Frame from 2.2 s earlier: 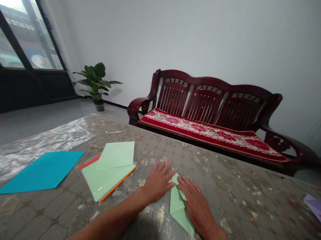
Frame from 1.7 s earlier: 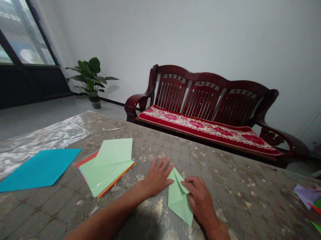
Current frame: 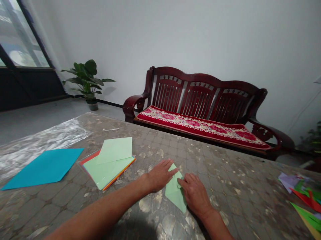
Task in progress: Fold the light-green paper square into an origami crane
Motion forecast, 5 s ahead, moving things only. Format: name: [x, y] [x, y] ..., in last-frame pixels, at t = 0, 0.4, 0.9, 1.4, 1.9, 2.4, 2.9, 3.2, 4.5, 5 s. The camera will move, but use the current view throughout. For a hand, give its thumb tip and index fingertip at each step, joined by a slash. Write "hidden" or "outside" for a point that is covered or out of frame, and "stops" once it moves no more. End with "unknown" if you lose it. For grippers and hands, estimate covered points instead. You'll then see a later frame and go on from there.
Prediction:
folded light-green origami paper: [175, 188] [174, 188] [177, 191] [176, 190] [175, 187] [176, 184] [180, 173] [178, 175] [180, 167] [179, 168]
left hand: [170, 177]/[178, 170] [173, 180]/[178, 174] [181, 185]/[179, 170] [181, 175]/[178, 161] [175, 156]/[175, 148] [170, 170]/[172, 164] [174, 175]/[178, 167] [165, 164]/[170, 159] [165, 167]/[170, 170] [167, 177]/[169, 174]
right hand: [182, 185]/[178, 185] [182, 191]/[177, 183] [185, 191]/[180, 187] [187, 196]/[183, 187] [188, 196]/[184, 189] [188, 181]/[183, 178] [189, 175]/[185, 170] [193, 175]/[195, 162] [186, 183]/[179, 178] [187, 180]/[182, 180]

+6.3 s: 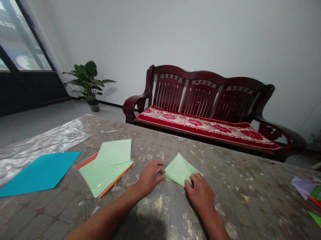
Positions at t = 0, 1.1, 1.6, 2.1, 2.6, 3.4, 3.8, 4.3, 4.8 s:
left hand: [163, 176]/[165, 175] [165, 181]/[164, 182] [166, 179]/[166, 180] [166, 177]/[165, 182] [166, 177]/[164, 180] [160, 177]/[161, 180] [160, 176]/[160, 179] [160, 176]/[161, 176] [166, 188]/[168, 183]

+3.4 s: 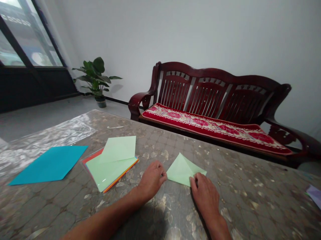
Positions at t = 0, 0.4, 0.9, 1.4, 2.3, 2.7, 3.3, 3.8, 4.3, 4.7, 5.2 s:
folded light-green origami paper: [184, 171] [183, 170] [183, 171] [184, 170] [185, 171] [186, 171] [185, 169] [187, 173] [188, 180] [189, 197] [186, 199]
left hand: [164, 176]/[165, 179] [164, 175]/[164, 177] [164, 175]/[165, 175] [170, 188]/[172, 183] [170, 196]/[171, 178] [170, 192]/[170, 178] [178, 204]/[182, 185] [173, 196]/[178, 183] [176, 183]/[175, 175] [177, 197]/[175, 183] [178, 199]/[177, 177]
right hand: [192, 178]/[195, 184] [193, 178]/[195, 184] [193, 178]/[195, 184] [194, 179]/[196, 184] [195, 180]/[197, 185] [195, 180]/[197, 185] [191, 181]/[190, 175] [203, 182]/[201, 172] unknown

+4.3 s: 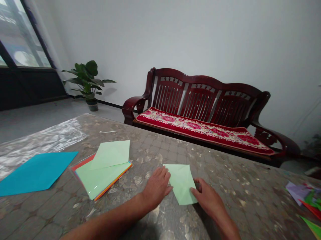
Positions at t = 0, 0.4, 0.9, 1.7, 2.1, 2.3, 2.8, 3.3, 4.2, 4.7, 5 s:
folded light-green origami paper: [182, 183] [182, 199] [180, 202] [175, 203] [174, 204] [174, 204] [173, 204] [173, 204] [173, 204] [177, 205] [178, 205]
left hand: [170, 186]/[169, 177] [171, 200]/[169, 186] [172, 201]/[171, 180] [170, 201]/[168, 181] [170, 201]/[168, 181] [170, 201]/[167, 181] [169, 198]/[168, 181] [169, 196]/[167, 181] [168, 196]/[167, 182] [169, 196]/[171, 178] [169, 196]/[171, 179]

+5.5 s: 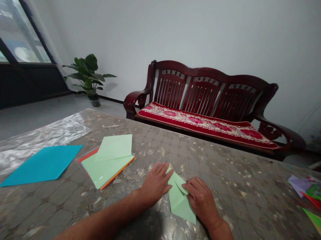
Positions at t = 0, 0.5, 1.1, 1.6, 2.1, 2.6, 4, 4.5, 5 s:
folded light-green origami paper: [179, 195] [179, 196] [179, 195] [175, 192] [176, 190] [180, 189] [177, 166] [180, 172] [184, 168]
left hand: [172, 187]/[173, 172] [171, 187]/[174, 173] [176, 195]/[173, 172] [175, 199]/[178, 178] [177, 188]/[174, 165] [182, 205]/[179, 175] [165, 167]/[165, 160] [161, 172]/[170, 167] [166, 172]/[170, 172]
right hand: [191, 190]/[183, 189] [192, 191]/[182, 190] [190, 195]/[183, 194] [185, 191]/[177, 182] [189, 195]/[182, 186] [193, 196]/[188, 192] [182, 196]/[171, 180] [188, 187]/[182, 183] [195, 184]/[189, 180]

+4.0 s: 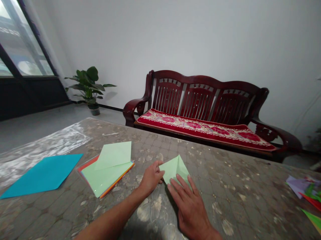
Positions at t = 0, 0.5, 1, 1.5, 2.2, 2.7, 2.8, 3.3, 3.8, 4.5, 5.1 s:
folded light-green origami paper: [176, 171] [179, 177] [183, 173] [184, 172] [184, 175] [183, 176] [184, 176] [183, 176] [181, 179] [182, 176] [183, 176]
left hand: [164, 173]/[164, 166] [161, 178]/[169, 173] [165, 178]/[169, 178] [166, 177]/[168, 179] [167, 178]/[168, 182] [168, 180]/[167, 183] [167, 180]/[166, 183] [166, 180]/[165, 183] [168, 175]/[167, 166] [168, 176]/[170, 180] [170, 175]/[169, 180]
right hand: [182, 201]/[170, 185] [187, 192]/[181, 188] [194, 188]/[188, 185] [191, 182]/[191, 189] [192, 182]/[196, 193] [192, 182]/[196, 193] [192, 182]/[196, 194] [192, 187]/[192, 192] [195, 199]/[189, 196] [187, 185]/[186, 188] [192, 185]/[192, 189]

